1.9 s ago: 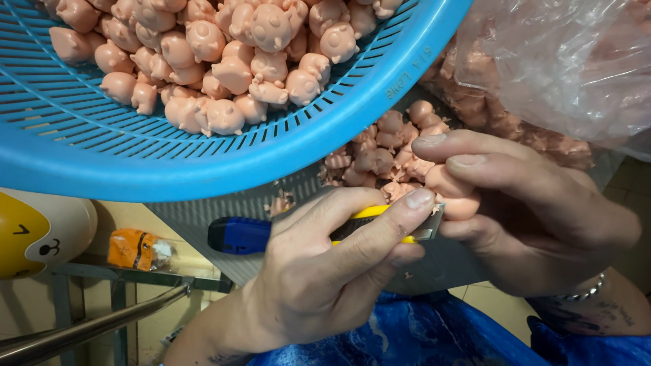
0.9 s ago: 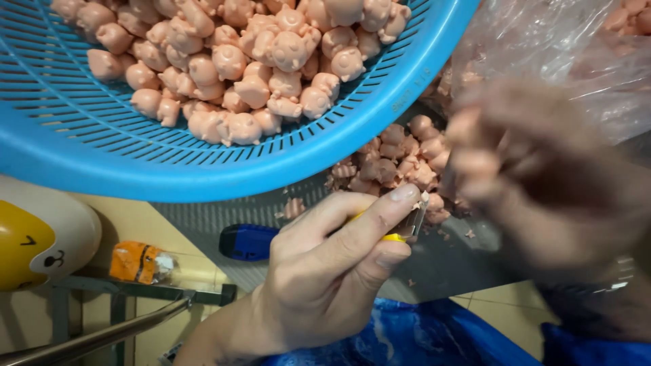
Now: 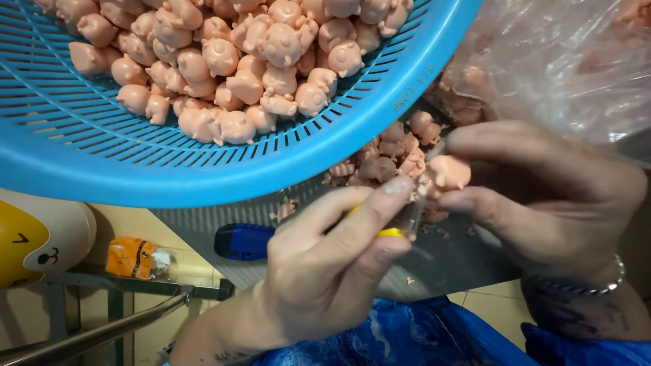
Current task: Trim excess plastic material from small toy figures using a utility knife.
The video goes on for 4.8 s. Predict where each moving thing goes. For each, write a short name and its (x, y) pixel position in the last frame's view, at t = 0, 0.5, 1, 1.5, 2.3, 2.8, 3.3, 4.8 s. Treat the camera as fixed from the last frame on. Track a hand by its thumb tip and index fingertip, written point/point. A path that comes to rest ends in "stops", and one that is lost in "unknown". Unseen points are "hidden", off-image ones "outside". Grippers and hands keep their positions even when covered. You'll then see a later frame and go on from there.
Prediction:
yellow utility knife: (388, 220) (390, 223) (381, 214) (391, 224) (389, 220) (386, 214) (372, 236) (417, 224)
pink plastic toy figure: (447, 175) (452, 192) (439, 210) (445, 186) (445, 184) (446, 183) (469, 132) (302, 83)
left hand: (406, 244)/(403, 191) (416, 247)/(415, 201) (407, 238)/(403, 194) (415, 246)/(419, 201) (409, 242)/(421, 201) (408, 235)/(413, 195) (401, 259)/(397, 211) (437, 248)/(425, 188)
right hand: (448, 202)/(465, 139) (438, 228)/(463, 168) (439, 231)/(458, 188) (468, 215)/(453, 153) (449, 222)/(451, 156) (437, 217)/(463, 163) (474, 170)/(478, 84) (444, 222)/(451, 158)

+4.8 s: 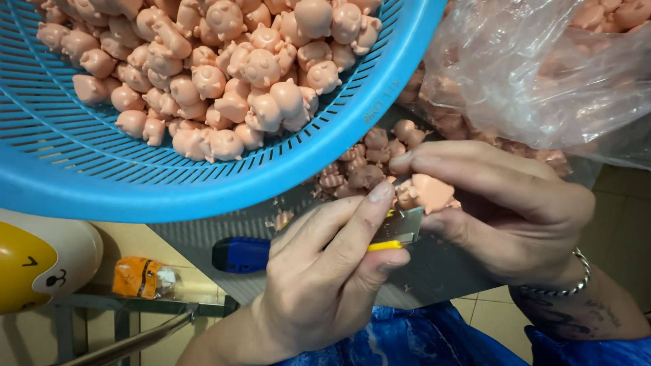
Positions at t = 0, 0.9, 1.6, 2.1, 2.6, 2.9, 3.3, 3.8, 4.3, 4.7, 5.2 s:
yellow utility knife: (388, 229) (381, 229) (379, 233) (379, 232) (382, 226) (379, 223) (370, 214) (349, 226) (342, 222) (357, 227) (360, 231)
pink plastic toy figure: (427, 194) (433, 193) (433, 196) (434, 197) (435, 194) (433, 193) (437, 174) hidden hidden hidden hidden
pink plastic toy figure: hidden hidden hidden hidden hidden hidden hidden hidden hidden (423, 195) (413, 166)
left hand: (407, 251)/(392, 195) (400, 250)/(384, 195) (409, 254)/(412, 219) (407, 250)/(411, 216) (403, 249)/(407, 212) (402, 243)/(401, 205) (388, 235)/(386, 191) (360, 242)/(351, 193) (355, 245)/(341, 190) (380, 253)/(359, 192) (378, 255)/(364, 195)
right hand: (419, 227)/(420, 166) (430, 223)/(419, 155) (462, 203)/(428, 161) (452, 210)/(434, 159) (442, 211)/(439, 162) (434, 192)/(441, 171) (456, 189)/(433, 134) (478, 147)/(462, 87) (376, 199)/(349, 156) (419, 229)/(418, 167) (445, 166)/(414, 140)

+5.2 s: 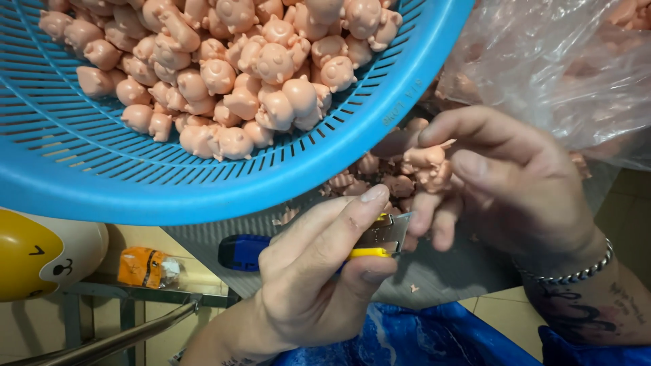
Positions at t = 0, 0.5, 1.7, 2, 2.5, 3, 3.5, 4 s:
pink plastic toy figure: (429, 168) (428, 186) (430, 205) (433, 206) (435, 210) (437, 190) (436, 197) (434, 195)
left hand: (392, 263)/(379, 199) (398, 254)/(383, 196) (404, 256)/(393, 200) (407, 255)/(398, 203) (404, 253)/(398, 204) (410, 258)/(404, 212) (410, 255)/(406, 212) (405, 251)/(405, 211)
right hand: (464, 169)/(430, 140) (445, 218)/(449, 167) (428, 234)/(427, 174) (429, 233)/(428, 179) (427, 233)/(429, 178) (449, 232)/(428, 156) (444, 239)/(421, 165) (431, 236)/(424, 159)

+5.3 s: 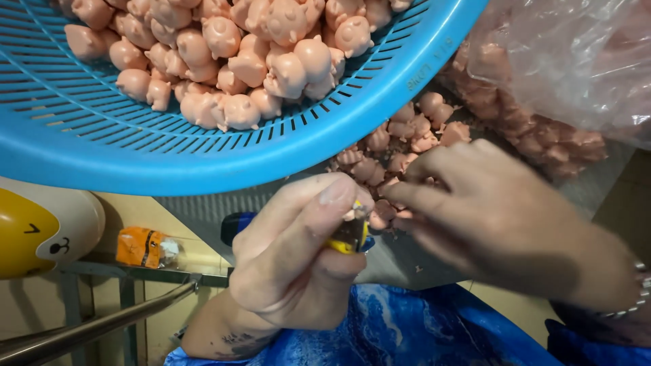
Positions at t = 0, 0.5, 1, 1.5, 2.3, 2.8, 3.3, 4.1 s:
yellow utility knife: (350, 232) (364, 228) (417, 209) (416, 204) (421, 211) (415, 217) (414, 219) (404, 215)
pink plastic toy figure: hidden (416, 187) (459, 165) (471, 173) (477, 163) (474, 179) (479, 185) (490, 123)
left hand: (360, 252)/(348, 192) (380, 253)/(366, 191) (439, 233)/(426, 169) (436, 228)/(431, 177) (439, 238)/(439, 182) (438, 241)/(449, 197) (437, 244)/(447, 199) (413, 237)/(411, 179)
right hand: (404, 223)/(389, 186) (403, 218)/(410, 154) (479, 184)/(451, 117) (455, 213)/(466, 149) (493, 210)/(475, 124) (489, 219)/(465, 135) (477, 227)/(467, 146) (479, 171)/(481, 67)

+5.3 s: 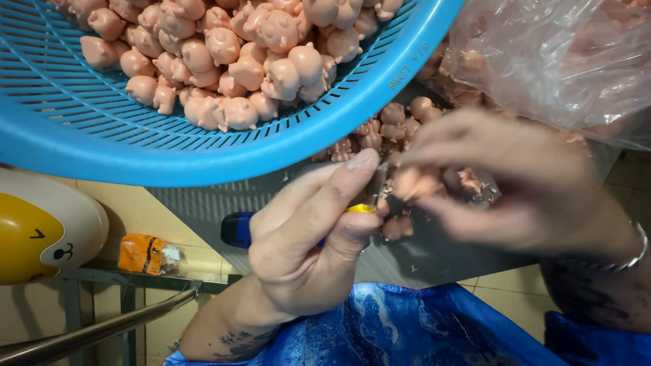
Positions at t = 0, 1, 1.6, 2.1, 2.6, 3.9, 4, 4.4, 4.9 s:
yellow utility knife: (365, 200) (389, 206) (392, 213) (392, 210) (397, 213) (394, 213) (388, 213) (340, 214) (365, 209)
pink plastic toy figure: (416, 184) (451, 178) (456, 186) (466, 161) (454, 177) (459, 179) (453, 149) hidden hidden
left hand: (376, 219)/(369, 164) (415, 230)/(414, 181) (418, 234)/(420, 192) (414, 233)/(412, 186) (422, 235)/(427, 191) (406, 239)/(411, 193) (397, 239)/(399, 186) (350, 233)/(345, 177) (373, 234)/(371, 179)
right hand: (427, 208)/(408, 155) (445, 218)/(448, 145) (448, 219)/(448, 159) (469, 183)/(467, 119) (460, 219)/(439, 140) (451, 202)/(428, 129) (444, 173)/(438, 91) (409, 207)/(392, 166) (423, 213)/(418, 147)

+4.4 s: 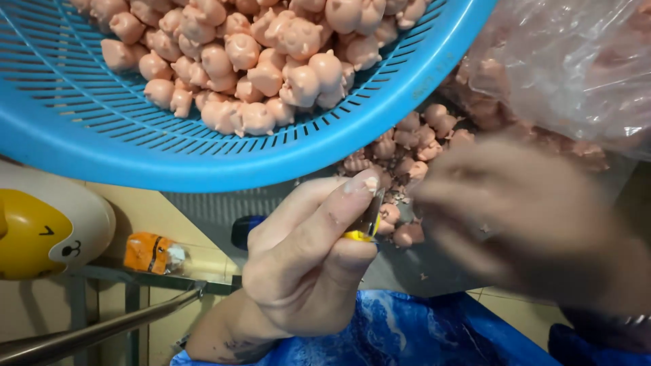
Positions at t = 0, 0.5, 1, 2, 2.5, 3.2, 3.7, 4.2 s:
yellow utility knife: (363, 223) (389, 219) (416, 208) stops
pink plastic toy figure: hidden (447, 179) (467, 168) (465, 193) (472, 175) (468, 176) stops
left hand: (373, 242)/(369, 186) (397, 244)/(395, 189) (438, 236)/(439, 189) (438, 234)/(439, 189) (437, 236)/(440, 189) (437, 238)/(444, 192) stops
right hand: (427, 216)/(411, 175) (441, 223)/(439, 158) (488, 182)/(458, 126) (446, 222)/(474, 176) (485, 224)/(476, 137) (475, 223)/(466, 138) (470, 226)/(467, 141) (462, 228)/(468, 142)

